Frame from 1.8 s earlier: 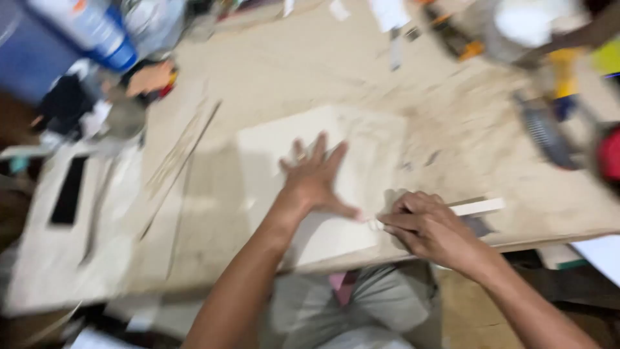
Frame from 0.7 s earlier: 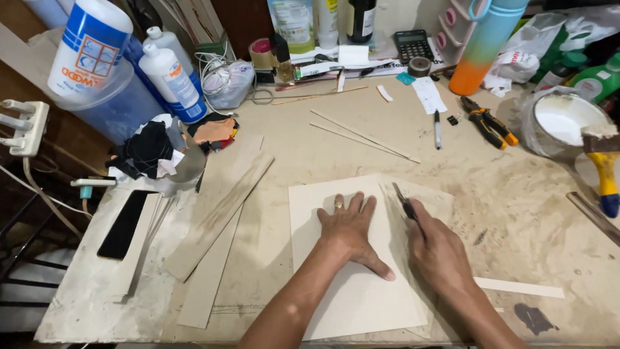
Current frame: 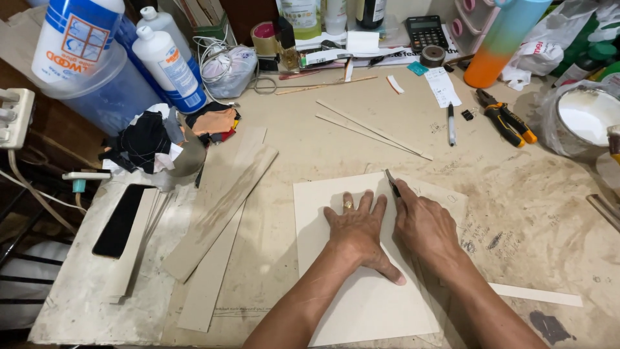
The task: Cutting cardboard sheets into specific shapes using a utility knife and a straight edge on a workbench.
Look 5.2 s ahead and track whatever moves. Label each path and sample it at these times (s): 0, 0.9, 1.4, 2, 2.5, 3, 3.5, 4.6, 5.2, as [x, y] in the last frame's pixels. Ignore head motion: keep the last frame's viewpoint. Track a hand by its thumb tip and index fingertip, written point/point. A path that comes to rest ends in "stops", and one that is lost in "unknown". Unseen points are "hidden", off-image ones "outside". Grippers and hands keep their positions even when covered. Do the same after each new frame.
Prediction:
utility knife: [395, 189] [434, 320] outside [411, 207] [395, 188] [407, 219] outside [399, 190] [420, 253]
right hand: [401, 202]/[396, 183] outside/[440, 313] outside [418, 222]/[408, 201] [404, 206]/[399, 185] [414, 231]/[406, 213] outside [407, 204]/[401, 184] [421, 265]/[415, 245]

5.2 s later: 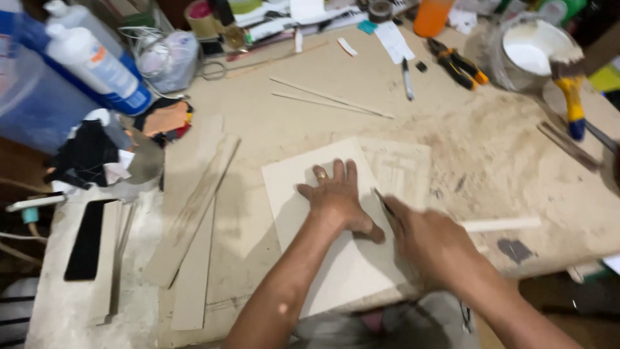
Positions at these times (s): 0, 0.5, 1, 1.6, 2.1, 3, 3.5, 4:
utility knife: [388, 209] [428, 298] [407, 188] [360, 148] [383, 202] [435, 251] [461, 100] [521, 178]
thin cardboard offcut: hidden hidden hidden hidden hidden [386, 209] [371, 132] [347, 128]
left hand: [368, 235]/[350, 163] [386, 242]/[352, 162] [384, 243]/[351, 160] [384, 241]/[349, 166] [374, 237]/[348, 163] [380, 248]/[345, 168] [350, 279]/[322, 243] [284, 294]/[258, 262]
right hand: [392, 220]/[386, 203] outside/[438, 298] [418, 210]/[407, 181] [372, 162]/[364, 146] [390, 216]/[378, 197] [426, 274]/[435, 230] [441, 131]/[451, 104] [430, 277]/[418, 267]

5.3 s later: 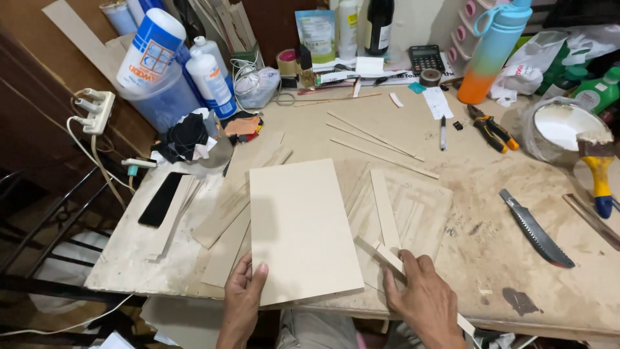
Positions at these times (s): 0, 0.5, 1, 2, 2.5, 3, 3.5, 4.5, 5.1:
large cardboard sheet: [301, 231] [303, 231] [304, 232] [306, 234] [325, 230] [347, 228] stops
marked cardboard measuring strip: [412, 276] [413, 271] [475, 298] [472, 282] stops
left hand: [265, 265]/[258, 248] [264, 267]/[257, 247] [269, 270]/[255, 251] [271, 271]/[260, 251] [291, 268]/[275, 248] [315, 257]/[294, 236] [332, 269]/[296, 239] [333, 269]/[297, 237] [334, 270]/[313, 241]
right hand: [386, 274]/[401, 256] [392, 267]/[403, 248] [440, 296]/[428, 274] [438, 291]/[423, 277] [438, 291]/[423, 277] [440, 291]/[424, 278] [439, 290]/[424, 276] [434, 292]/[425, 277] [432, 291]/[424, 277]

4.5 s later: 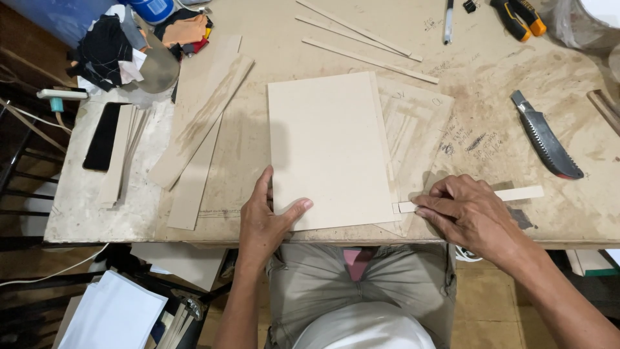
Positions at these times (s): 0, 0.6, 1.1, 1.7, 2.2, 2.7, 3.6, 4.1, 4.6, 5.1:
large cardboard sheet: [328, 151] [328, 150] [328, 148] [331, 154] [328, 166] stops
marked cardboard measuring strip: [469, 200] [469, 200] [470, 199] [474, 201] [445, 80] [431, 64] [401, 81] [400, 73] [428, 72] [431, 73]
left hand: [308, 201]/[267, 168] [310, 202]/[287, 170] [343, 217]/[285, 169] [354, 221]/[303, 170] [371, 208]/[381, 127] [358, 192]/[380, 130] [356, 184]/[377, 144] [358, 190]/[378, 144] [359, 174]/[376, 147] [357, 175]/[377, 145]
right hand: [422, 214]/[413, 199] [420, 213]/[412, 199] [419, 212]/[413, 200] [422, 213]/[412, 208] [407, 92]/[402, 83] [393, 79]/[387, 72] [380, 83]/[367, 70] [368, 81]/[360, 64] [390, 89]/[381, 80] [390, 89]/[382, 80]

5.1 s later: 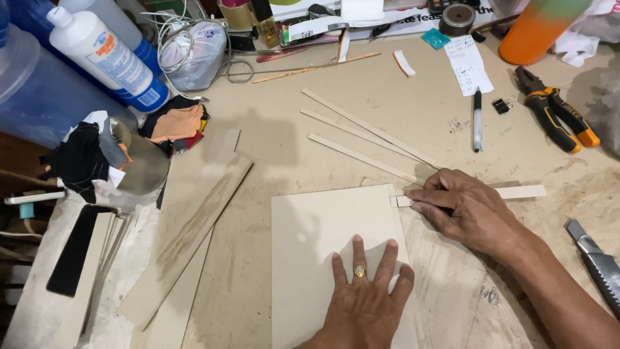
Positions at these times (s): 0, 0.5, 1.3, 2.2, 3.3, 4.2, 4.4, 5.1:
utility knife: [597, 264] [597, 264] [597, 264] [597, 264] [597, 264] [597, 264] [597, 264] [580, 245]
large cardboard sheet: [337, 274] [335, 272] [338, 272] [338, 272] [338, 272] [347, 288] [346, 300] [346, 300]
marked cardboard measuring strip: [467, 197] [468, 195] [468, 194] [472, 193] outside outside outside [568, 280]
left hand: [379, 318]/[402, 274] outside/[402, 271] [381, 344]/[404, 271] outside/[404, 271] outside/[407, 269] outside/[409, 266] outside/[408, 265] outside/[402, 248]
right hand: [416, 209]/[406, 194] [418, 208]/[405, 192] [417, 211]/[405, 194] [416, 210]/[406, 194] outside outside outside outside

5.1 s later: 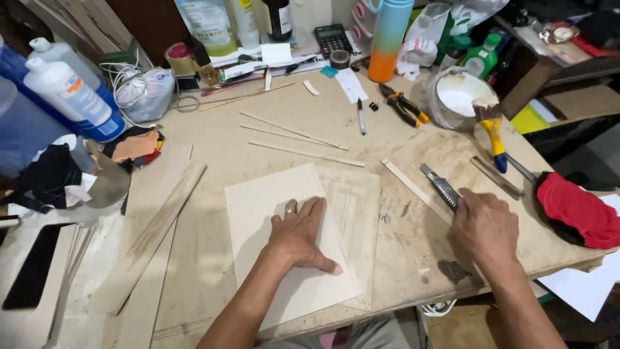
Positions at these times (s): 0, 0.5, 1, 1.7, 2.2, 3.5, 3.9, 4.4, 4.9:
utility knife: [444, 190] [450, 181] [335, 185] [326, 179] [347, 229] [350, 201] [361, 214] [334, 180] [327, 179]
left hand: [338, 274]/[320, 198] [336, 275]/[314, 196] [330, 269]/[311, 191] [329, 267]/[309, 190] [328, 266]/[309, 190] [332, 268]/[310, 192] stops
right hand: [467, 201]/[461, 201] [446, 194]/[447, 165] [331, 193]/[330, 172] [317, 183]/[316, 167] [346, 243]/[338, 215] [339, 199]/[340, 193] [349, 201]/[348, 226] [329, 188]/[328, 169] [322, 186]/[321, 167]

